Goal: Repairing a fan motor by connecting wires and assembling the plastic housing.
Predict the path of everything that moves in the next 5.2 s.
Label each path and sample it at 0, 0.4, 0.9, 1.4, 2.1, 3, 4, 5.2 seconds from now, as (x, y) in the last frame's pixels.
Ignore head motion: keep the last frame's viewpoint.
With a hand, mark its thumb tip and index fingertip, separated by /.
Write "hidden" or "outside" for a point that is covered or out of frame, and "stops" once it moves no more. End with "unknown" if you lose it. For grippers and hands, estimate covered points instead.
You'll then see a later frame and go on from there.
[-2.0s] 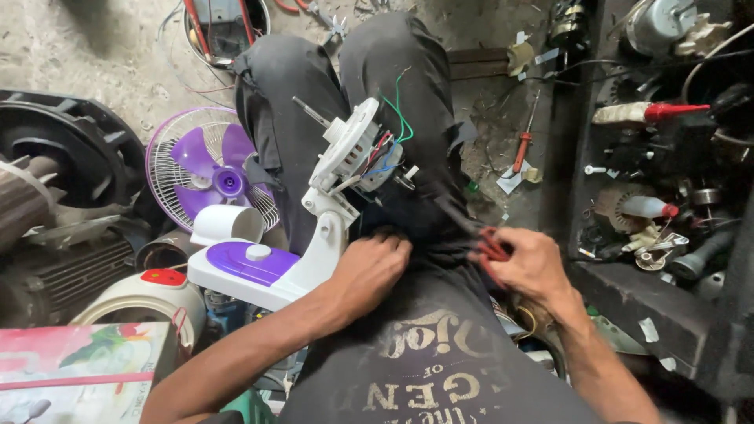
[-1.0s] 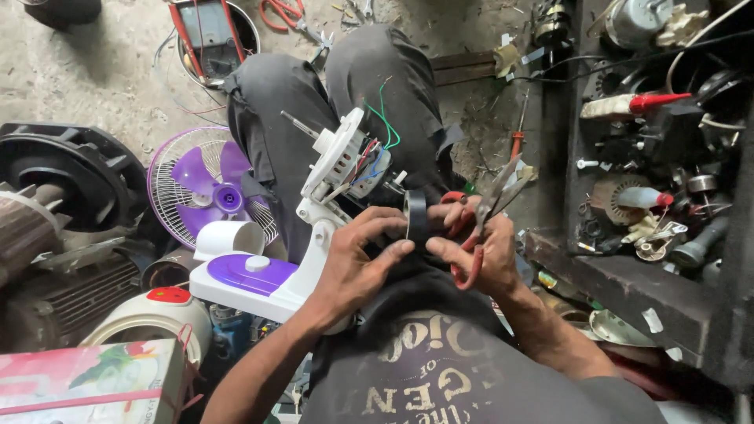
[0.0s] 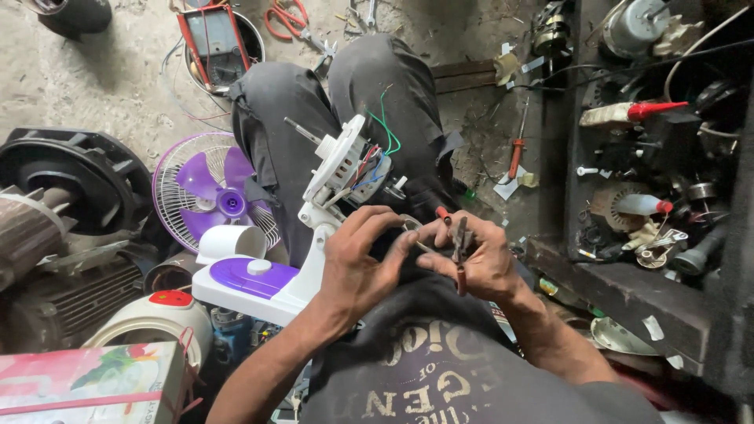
white and purple fan body with motor: (318, 224) (318, 224) (318, 224) (318, 224) (318, 224) (318, 224) (309, 238) (315, 235)
red-handled scissors: (457, 245) (453, 248) (441, 257) (452, 256) (447, 298) (479, 289) (420, 254) (420, 254)
roll of black electrical tape: (417, 236) (411, 231) (408, 223) (409, 223) (426, 276) (421, 290) (390, 257) (390, 257)
strip of black tape: hidden hidden hidden hidden hidden hidden (416, 183) (398, 163)
left hand: (416, 232)/(406, 222) (400, 224)/(401, 217) (390, 222)/(390, 221) (391, 229)/(388, 219) (426, 251)/(422, 253) (430, 252)/(431, 254) (377, 212)/(372, 206) (379, 177)/(381, 174)
right hand: (417, 260)/(439, 245) (409, 255)/(433, 245) (405, 253)/(426, 255) (409, 263)/(434, 259) (440, 301)/(454, 298) (474, 318)/(491, 282) (408, 191)/(408, 172) (394, 175)/(394, 179)

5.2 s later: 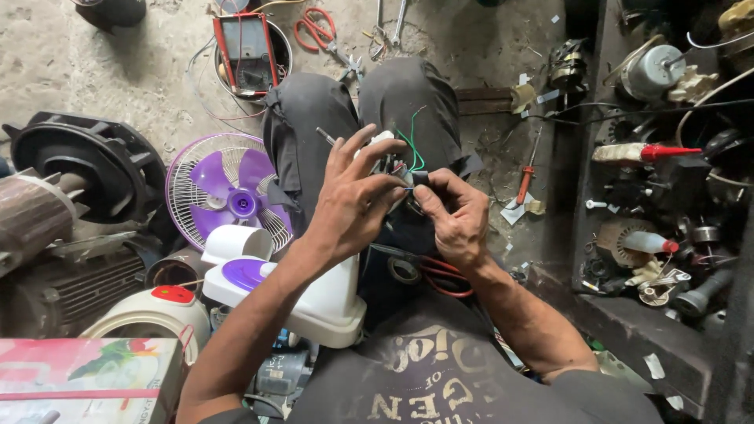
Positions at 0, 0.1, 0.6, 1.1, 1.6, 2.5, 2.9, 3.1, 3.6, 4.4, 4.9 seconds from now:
strip of black tape: (421, 179) (422, 177) (416, 182) (414, 185) (429, 174) (410, 184) (415, 182) (407, 182) (413, 188) stops
right hand: (416, 189)/(415, 194) (416, 187)/(415, 190) (409, 186)/(418, 177) (408, 189)/(414, 187) (424, 183)/(423, 176) (407, 199)/(411, 189) (425, 186)/(421, 174) (422, 178)/(403, 187) (416, 194)/(436, 194) (416, 189)/(421, 189) (424, 183)/(411, 185)

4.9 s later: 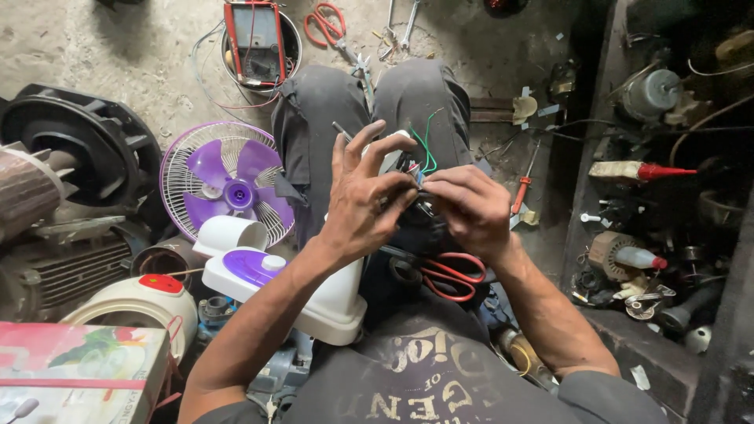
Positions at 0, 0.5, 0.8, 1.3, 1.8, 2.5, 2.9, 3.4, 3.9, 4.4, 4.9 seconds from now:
white and purple fan body with motor: (332, 236) (332, 237) (331, 236) (330, 237) (341, 234) (339, 234) (338, 234) (335, 236) (334, 238) (348, 231) (344, 241)
left hand: (415, 192)/(414, 192) (417, 190)/(413, 187) (416, 189)/(413, 187) (416, 193)/(413, 190) (422, 196)/(399, 172) (408, 182)/(403, 185) (402, 175)/(397, 175) (413, 199)/(396, 180) (403, 197)/(405, 188) (370, 257)/(344, 189) (329, 260)/(369, 208)
right hand: (435, 183)/(423, 185) (422, 185)/(424, 183) (436, 177)/(424, 179) (420, 191)/(420, 185) (426, 187)/(427, 189) (423, 189)/(424, 180) (418, 184)/(423, 171) (416, 211)/(421, 153) (414, 194)/(413, 189) (470, 180)/(470, 165) (435, 217)/(464, 104)

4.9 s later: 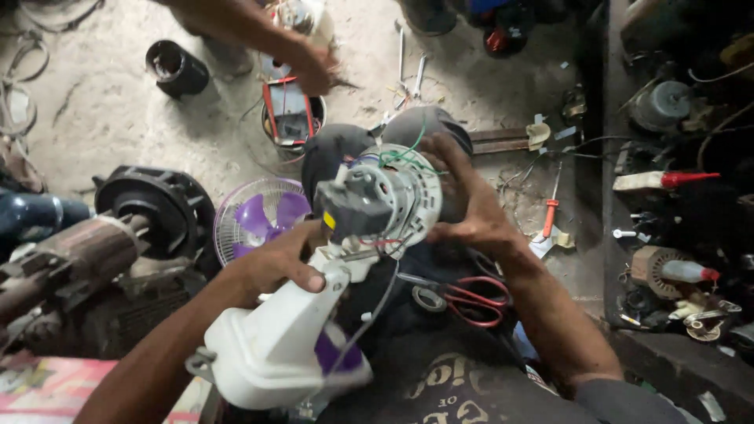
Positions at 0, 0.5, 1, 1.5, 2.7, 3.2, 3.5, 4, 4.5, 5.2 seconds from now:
white and purple fan body with motor: (333, 269) (347, 240) (336, 243) (329, 244) (328, 255) stops
left hand: (319, 286)/(358, 236) (341, 240)/(343, 207) (331, 197)/(341, 174) (352, 187)/(352, 186) (375, 171)/(386, 167) (385, 173)/(390, 166) (383, 167)/(387, 166) (388, 174)/(389, 171) (384, 175)/(386, 172) (358, 158)/(357, 126)
right hand: (416, 238)/(432, 133) (417, 207)/(421, 163) (432, 183)/(418, 163) (409, 150)/(414, 158) (403, 187)/(397, 185) (397, 173)/(396, 169) (404, 167)/(403, 176) (406, 171)/(407, 180) (403, 171)/(404, 179) (421, 135)/(393, 121)

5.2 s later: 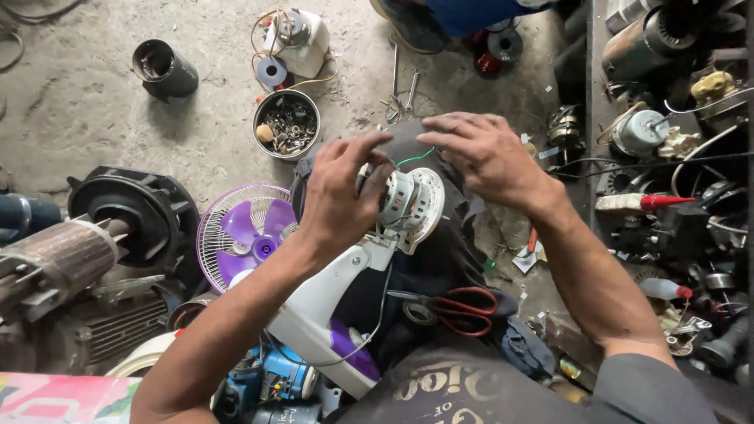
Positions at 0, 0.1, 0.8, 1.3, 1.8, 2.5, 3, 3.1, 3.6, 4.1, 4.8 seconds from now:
white and purple fan body with motor: (356, 259) (354, 259) (355, 258) (355, 262) (355, 263) (354, 261) (355, 261) (355, 260) (356, 262) (355, 263) (332, 254)
left hand: (387, 168)/(392, 136) (404, 186)/(416, 146) (412, 198)/(413, 193) (413, 197)/(418, 189) (415, 189)/(417, 188) (419, 192)/(419, 191) (415, 192)/(418, 190) (416, 192)/(416, 190) (417, 197)/(419, 193) (428, 198)/(421, 196) (419, 257)/(416, 226)
right hand: (446, 150)/(421, 135) (448, 158)/(426, 143) (447, 192)/(447, 193) (437, 184)/(418, 188) (428, 184)/(446, 171) (434, 194)/(431, 207) (430, 199)/(431, 205) (431, 200)/(433, 183) (434, 195)/(427, 193) (439, 192)/(444, 199) (466, 329)/(479, 314)

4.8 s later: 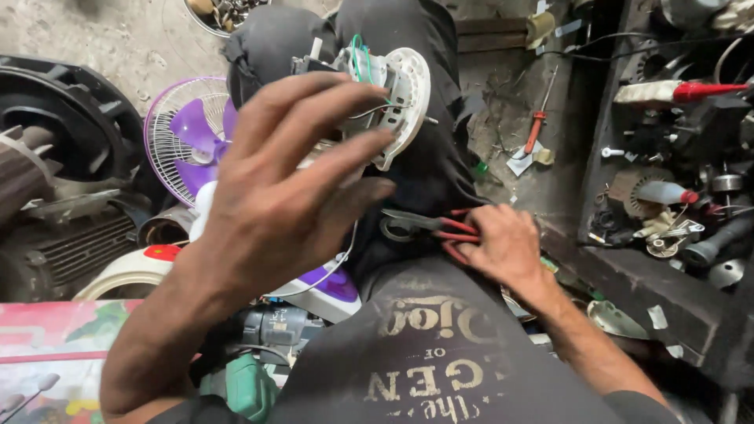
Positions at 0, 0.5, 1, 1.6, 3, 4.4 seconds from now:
red-handled scissors: (448, 228) (430, 226) (473, 216) (456, 212) (499, 257) (422, 236)
roll of black electrical tape: (398, 228) (399, 220) (392, 211) (387, 221) (422, 259) (389, 247)
left hand: (393, 179)/(388, 135) (318, 215)/(309, 217) (401, 231)/(392, 224) (398, 234)/(392, 208) (424, 221)/(420, 222) (385, 216)/(382, 211)
right hand: (456, 244)/(471, 227) (416, 244)/(423, 228) (415, 240)/(447, 217) (398, 242)/(421, 216) (491, 293)/(498, 246) (424, 221)/(414, 204)

